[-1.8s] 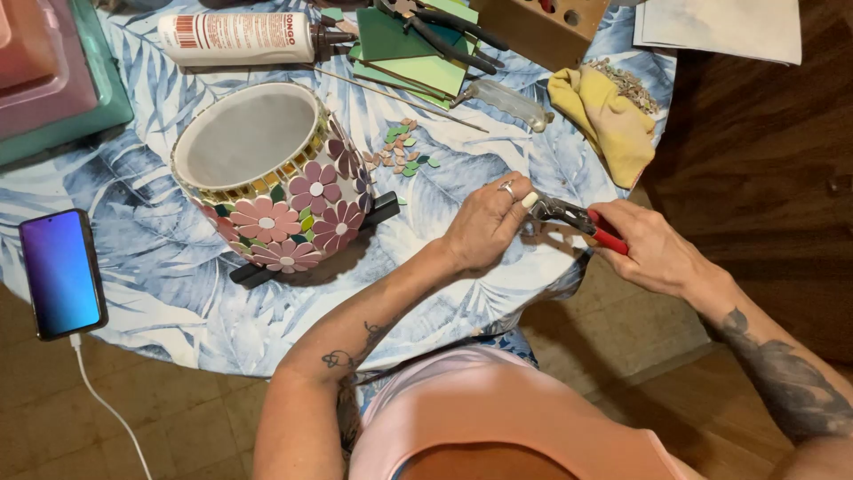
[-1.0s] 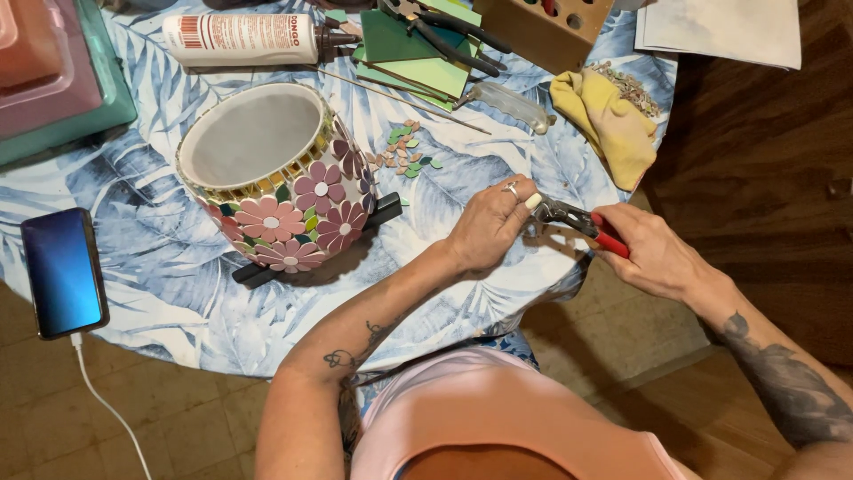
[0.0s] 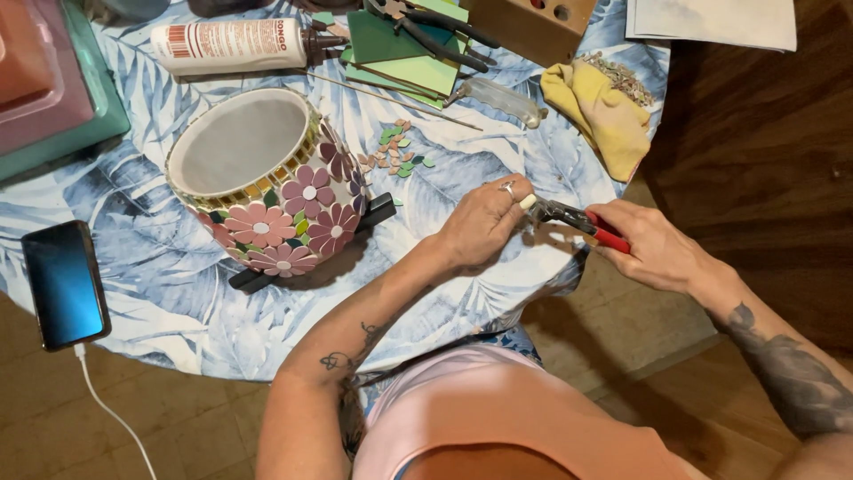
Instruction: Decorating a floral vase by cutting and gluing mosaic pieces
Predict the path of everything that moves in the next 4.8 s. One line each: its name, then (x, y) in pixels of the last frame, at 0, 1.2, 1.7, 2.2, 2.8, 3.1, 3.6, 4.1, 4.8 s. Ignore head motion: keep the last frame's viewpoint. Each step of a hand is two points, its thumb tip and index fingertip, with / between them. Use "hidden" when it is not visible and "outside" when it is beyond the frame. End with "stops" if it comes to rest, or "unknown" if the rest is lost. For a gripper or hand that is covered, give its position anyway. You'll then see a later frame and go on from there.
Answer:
red-handled tile nippers: (578, 220) (597, 179) (593, 183) (569, 132) (438, 35) (444, 41) stops
small dark green mosaic piece: (534, 196) hidden (530, 188) hidden hidden hidden hidden (551, 198) (510, 181)
left hand: (528, 200)/(522, 213) (524, 190)/(527, 209) (525, 211)/(529, 205) (529, 197)/(525, 209) (539, 241)/(527, 247) (516, 184)/(507, 201) (539, 186)/(532, 199) (554, 210)/(545, 214) (509, 199)/(516, 200)
right hand: (599, 245)/(587, 219) (605, 219)/(605, 194) (598, 219)/(598, 199) (578, 168)/(599, 135) (444, 62)/(471, 13) (464, 101)/(474, 42) (599, 248)/(615, 226) (574, 204)/(557, 192) (518, 182)/(516, 179)

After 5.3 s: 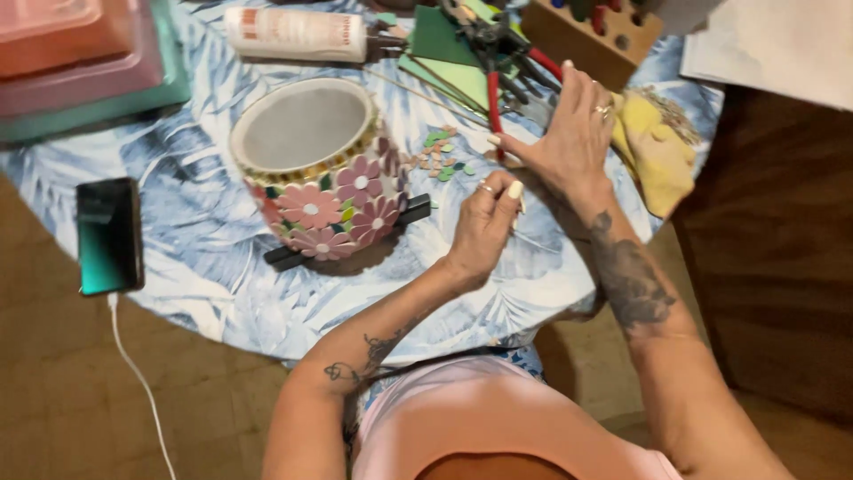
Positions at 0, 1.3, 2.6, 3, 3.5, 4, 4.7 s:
red-handled tile nippers: (504, 51) (638, 256) (617, 249) (622, 248) (620, 249) (617, 249) (614, 251)
left hand: (516, 188)/(516, 208) (592, 209)/(593, 223) (575, 212)/(573, 226) (576, 216)/(572, 227) (576, 218)/(577, 227) (571, 216)/(570, 229) (570, 221)/(570, 230)
right hand: (495, 135)/(570, 63) (644, 297)/(647, 259) (629, 287)/(630, 252) (632, 281)/(632, 240) stops

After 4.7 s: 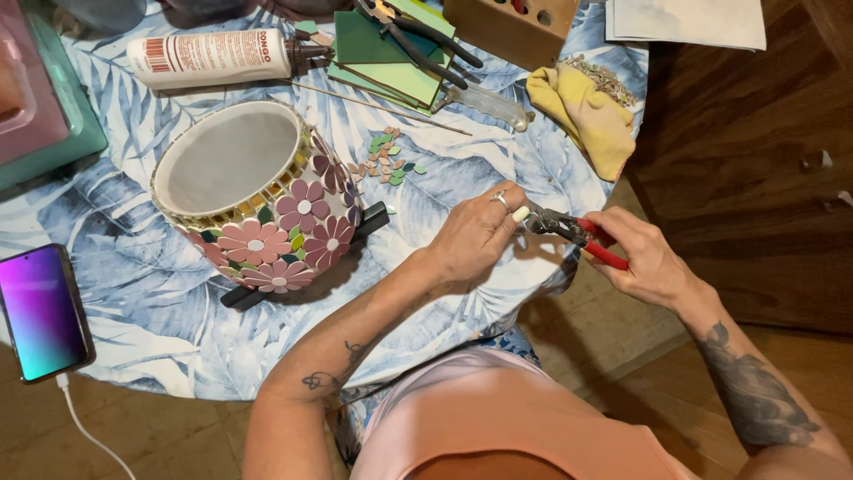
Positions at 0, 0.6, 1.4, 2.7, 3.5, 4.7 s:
red-handled tile nippers: (569, 229) (570, 233) (570, 234) (567, 235) (567, 234) (582, 211)
left hand: (519, 210)/(521, 219) (521, 214)/(521, 224) (518, 215)/(522, 225) (522, 210)/(520, 223) (519, 210)/(518, 223) (501, 235)/(509, 242)
right hand: (588, 258)/(581, 219) (586, 260)/(580, 228) (586, 259)/(583, 227) (582, 265)/(577, 231) (582, 263)/(577, 227) (535, 245)/(532, 221)

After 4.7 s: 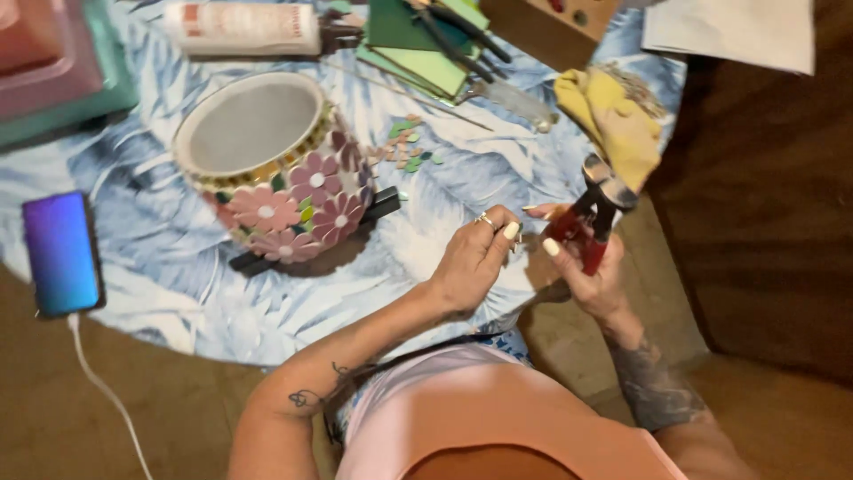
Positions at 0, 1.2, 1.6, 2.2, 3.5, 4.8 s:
red-handled tile nippers: (594, 209) (458, 37) (421, 31) (422, 89) stops
worn off-white sandpaper sheet: (733, 31) (733, 31) (733, 31) (733, 31) (714, 176) (502, 210)
left hand: (510, 228)/(518, 237) (490, 248)/(490, 262) (452, 279)/(450, 287) (455, 287)/(453, 295) (457, 287)/(453, 294) (476, 276)/(475, 280)
right hand: (543, 242)/(543, 218) (467, 79)/(487, 35) (428, 62)/(450, 15) (627, 232)/(636, 235) (770, 275)/(787, 262) (480, 259)/(500, 275)

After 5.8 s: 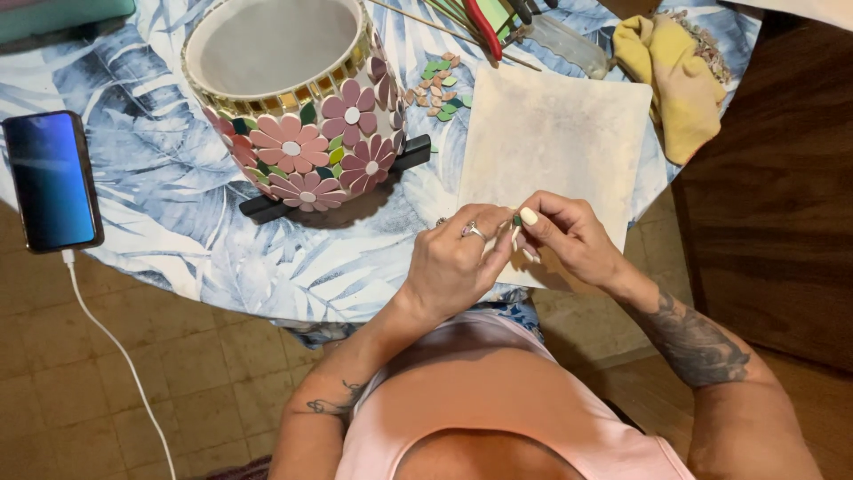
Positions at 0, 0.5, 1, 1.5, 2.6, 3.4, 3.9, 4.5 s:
small dark green mosaic piece: (516, 220) (514, 220) (516, 219) hidden hidden hidden hidden (537, 236)
left hand: (511, 230)/(509, 219) (509, 232)/(504, 221) (509, 246)/(505, 226) (505, 310)/(513, 267) (491, 328)/(509, 272) (495, 294)/(516, 267) (523, 319)/(524, 260) (528, 249)/(542, 224)
right hand: (525, 215)/(516, 236) (521, 216)/(518, 245) (523, 215)/(524, 228) (557, 232)/(567, 238) (529, 221)/(542, 226) (491, 191)/(506, 195) (597, 212)/(605, 220) (544, 233)/(537, 255)

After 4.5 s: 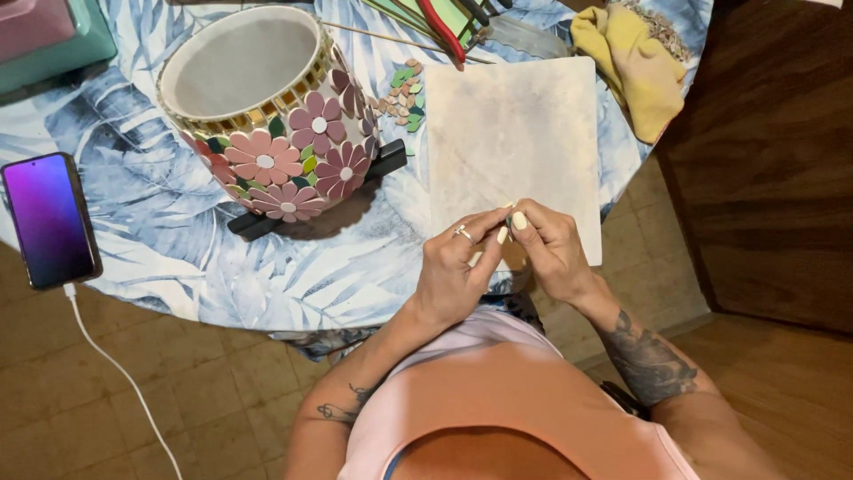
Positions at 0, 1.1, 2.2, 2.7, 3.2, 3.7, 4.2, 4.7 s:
small dark green mosaic piece: (508, 220) (529, 211) hidden hidden hidden hidden (529, 220) (509, 217)
left hand: (500, 233)/(510, 208) (453, 258)/(470, 224) (466, 279)/(483, 247) (466, 281)/(482, 247) (468, 279)/(484, 248) (470, 278)/(482, 250) (499, 249)/(505, 212) (507, 233)/(509, 198)
right hand: (514, 217)/(512, 239) (534, 210)/(535, 224) (518, 216)/(528, 217) (517, 219)/(528, 222) (502, 201)/(513, 204) (473, 176)/(483, 179) (535, 215)/(535, 236) (516, 216)/(503, 238)

